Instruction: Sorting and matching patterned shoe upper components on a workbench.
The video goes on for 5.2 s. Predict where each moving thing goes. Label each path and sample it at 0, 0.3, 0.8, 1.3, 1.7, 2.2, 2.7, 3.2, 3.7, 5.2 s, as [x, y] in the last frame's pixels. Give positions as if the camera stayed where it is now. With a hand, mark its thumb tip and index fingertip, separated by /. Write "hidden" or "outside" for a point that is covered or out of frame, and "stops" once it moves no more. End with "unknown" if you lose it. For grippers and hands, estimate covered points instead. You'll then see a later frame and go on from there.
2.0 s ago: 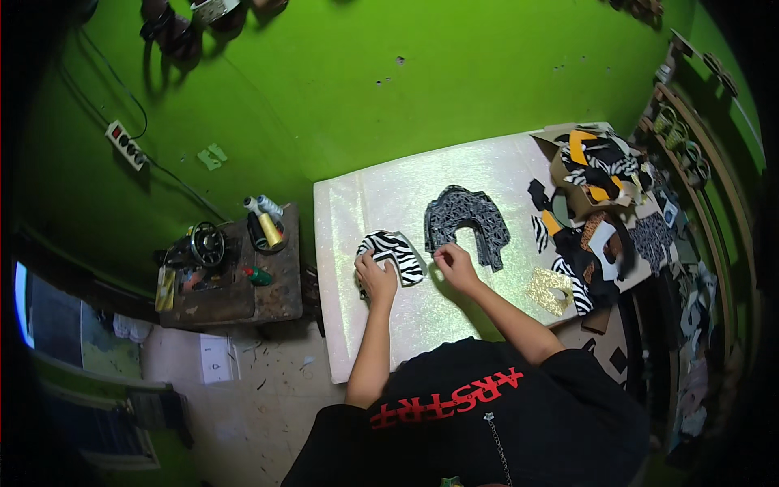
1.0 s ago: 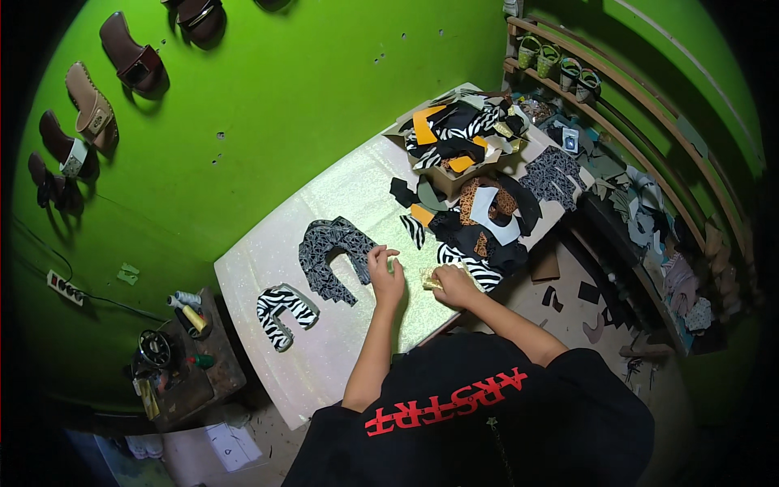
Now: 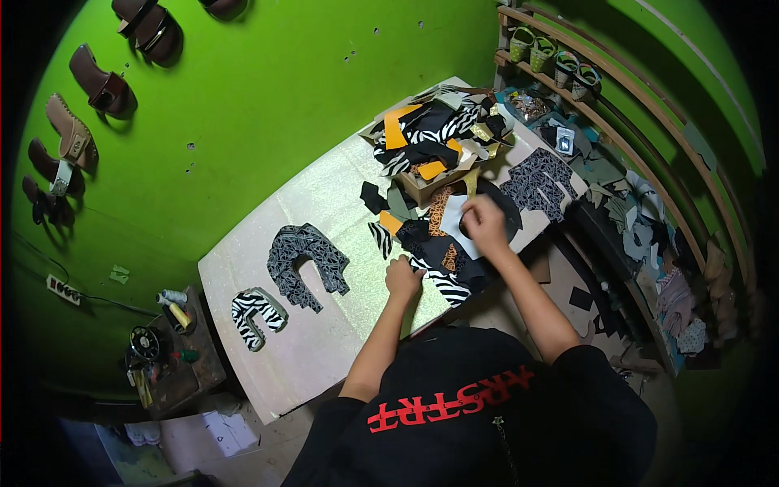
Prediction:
zebra-print shoe upper: [441, 280] [437, 277] [437, 270] [429, 279] [415, 282] [388, 271] [350, 260] [271, 300] [244, 305] [248, 301]
black shoe upper: [422, 242] [422, 242] [422, 242] [442, 220] [437, 226] [432, 230] [422, 230] stops
left hand: [421, 273]/[405, 266] [425, 264]/[414, 264] [424, 262]/[412, 259] [413, 270]/[401, 267] [390, 273]/[389, 271] [366, 264]/[364, 266] [340, 281]/[331, 280] [270, 315]/[271, 306] [252, 338]/[247, 331] [347, 283]/[342, 275]
right hand: [468, 213]/[469, 210] [439, 268]/[446, 238] [452, 250]/[450, 233] [464, 230]/[466, 222] [462, 235]/[461, 226] [447, 250]/[457, 237] [369, 275]/[368, 262] [283, 305]/[277, 298] [263, 303]/[269, 293] [383, 263]/[384, 241]

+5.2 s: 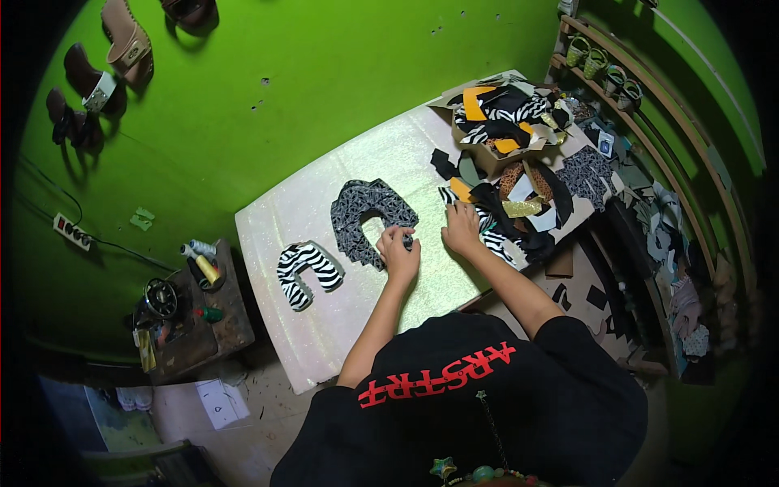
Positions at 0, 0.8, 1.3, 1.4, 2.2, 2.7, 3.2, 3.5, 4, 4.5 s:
zebra-print shoe upper: [448, 197] [442, 199] [409, 207] [386, 219] [299, 256] stops
left hand: [415, 243]/[411, 234] [439, 235]/[434, 227] [401, 227]/[387, 213] [386, 228]/[373, 217] [290, 271]/[287, 275] [296, 272]/[291, 276] [297, 271]/[292, 273] [318, 256]/[314, 254] [398, 215]/[396, 214] [461, 178]/[458, 174]
right hand: [447, 228]/[450, 207] [447, 217]/[443, 188] [413, 206]/[408, 189] [394, 220]/[386, 202] [314, 252]/[314, 242] [315, 254]/[319, 247] [319, 252]/[325, 248] [355, 242]/[356, 241] [445, 194]/[446, 191] [514, 139]/[513, 128]

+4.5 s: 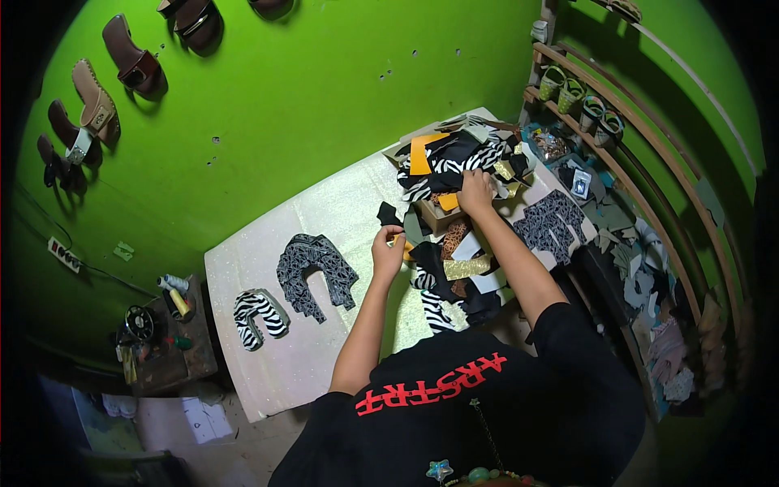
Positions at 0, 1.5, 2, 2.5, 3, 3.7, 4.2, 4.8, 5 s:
zebra-print shoe upper: [469, 159] [455, 169] [454, 156] [449, 169] [450, 216] [465, 246] [452, 245] [444, 238] [444, 238]
small gray-backed zebra piece: [415, 190] [425, 206] [397, 244] [397, 244] [397, 244] [397, 244] [397, 244] hidden hidden
small gray-backed zebra piece: hidden hidden hidden hidden hidden hidden [459, 214] [391, 234] [382, 240]
left hand: [402, 235]/[399, 231] [407, 221]/[408, 222] [388, 268]/[386, 254] [413, 210]/[424, 212] [431, 241]/[423, 218] [453, 264]/[445, 250] [443, 261]/[437, 248] [395, 235]/[392, 233] [379, 236]/[374, 237]
right hand: [466, 190]/[466, 177] [473, 174]/[468, 162] [484, 153]/[481, 148] [488, 159]/[480, 154] [478, 213]/[471, 215] [466, 241]/[465, 229] [461, 216]/[464, 215] [400, 230]/[404, 231] [397, 227]/[395, 226]

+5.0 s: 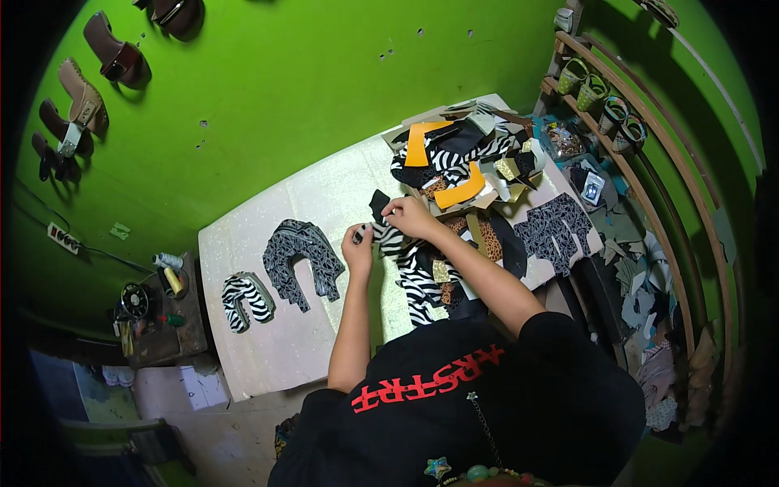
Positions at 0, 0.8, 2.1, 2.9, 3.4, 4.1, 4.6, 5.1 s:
bunch of gray-backed shoe uppers: hidden hidden [478, 122] [448, 147] [434, 147] [441, 134] [432, 154] [453, 191]
orange shoe upper: [417, 142] [417, 142] [457, 157] hidden hidden hidden hidden hidden
left hand: [369, 227]/[365, 227] [397, 214]/[391, 201] [443, 136]/[439, 129] [432, 156]/[428, 146] [412, 147]/[404, 142] [413, 135]/[402, 127] [397, 152]/[387, 142] [425, 195]/[414, 185]
right hand: [388, 220]/[387, 218] [496, 159]/[490, 148] [513, 127]/[518, 120] [482, 143]/[485, 135] [506, 141]/[508, 132] [480, 133]/[475, 121] [470, 170]/[461, 156] [469, 232]/[489, 208]

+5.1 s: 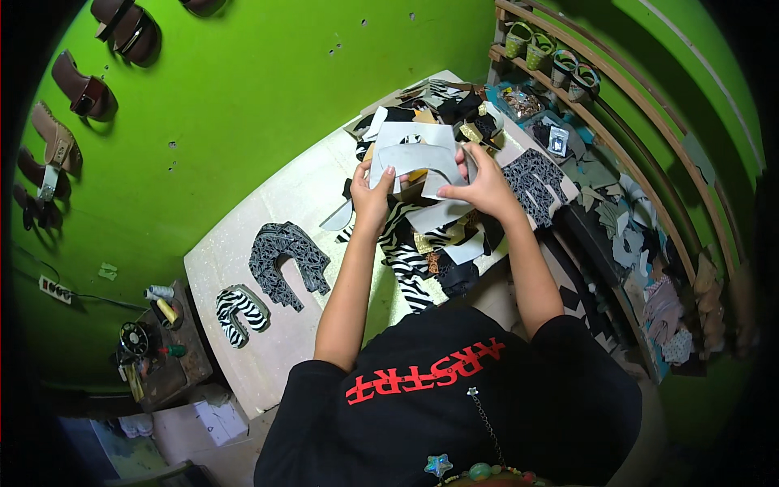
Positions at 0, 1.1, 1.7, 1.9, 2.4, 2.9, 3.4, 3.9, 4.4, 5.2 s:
zebra-print shoe upper: [398, 225] [398, 225] [398, 225] [408, 218] [431, 213] [354, 194] [256, 256] [233, 299] [238, 297] [229, 300]
bunch of gray-backed shoe uppers: [417, 158] [468, 249] [450, 226] [456, 221] [462, 197] hidden hidden hidden hidden hidden
left hand: [392, 168]/[380, 162] [391, 230]/[390, 223] [394, 246]/[383, 232] [404, 234]/[391, 221] [416, 218]/[411, 222] [316, 220]/[336, 204] [244, 300]/[246, 290] [241, 335]/[236, 329] [245, 332]/[240, 328] [232, 311]/[233, 309]
right hand: [440, 192]/[455, 167] [468, 224]/[485, 206] [447, 206]/[449, 194] [454, 209]/[454, 195] [457, 197]/[460, 191] [428, 193]/[418, 180] [291, 264]/[294, 266] [251, 292]/[261, 294] [258, 290]/[268, 289] [235, 294]/[240, 285]

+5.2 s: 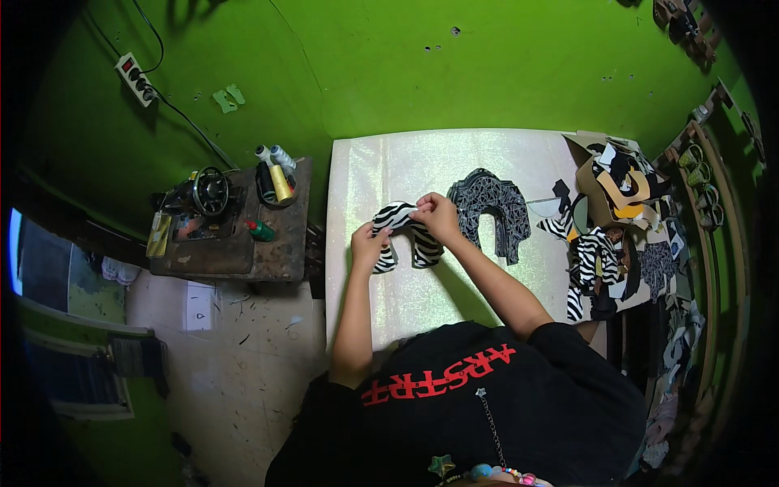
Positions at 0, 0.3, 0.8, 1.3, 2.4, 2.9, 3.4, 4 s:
zebra-print shoe upper: [594, 243] [594, 243] [594, 243] [594, 243] [584, 240] [588, 240] [542, 228] [419, 236]
left hand: [387, 230]/[386, 227] [384, 227]/[374, 224] [383, 230]/[372, 230] [416, 244]/[415, 238] [573, 263]/[567, 255] [580, 268]/[573, 264] [524, 252]/[518, 246] [399, 263]/[392, 253]
right hand: [412, 215]/[421, 209] [415, 220]/[420, 213] [415, 222]/[425, 217] [449, 248]/[449, 244] [598, 268]/[609, 260] [605, 264]/[611, 267] [567, 255]/[576, 241] [458, 256]/[454, 243]

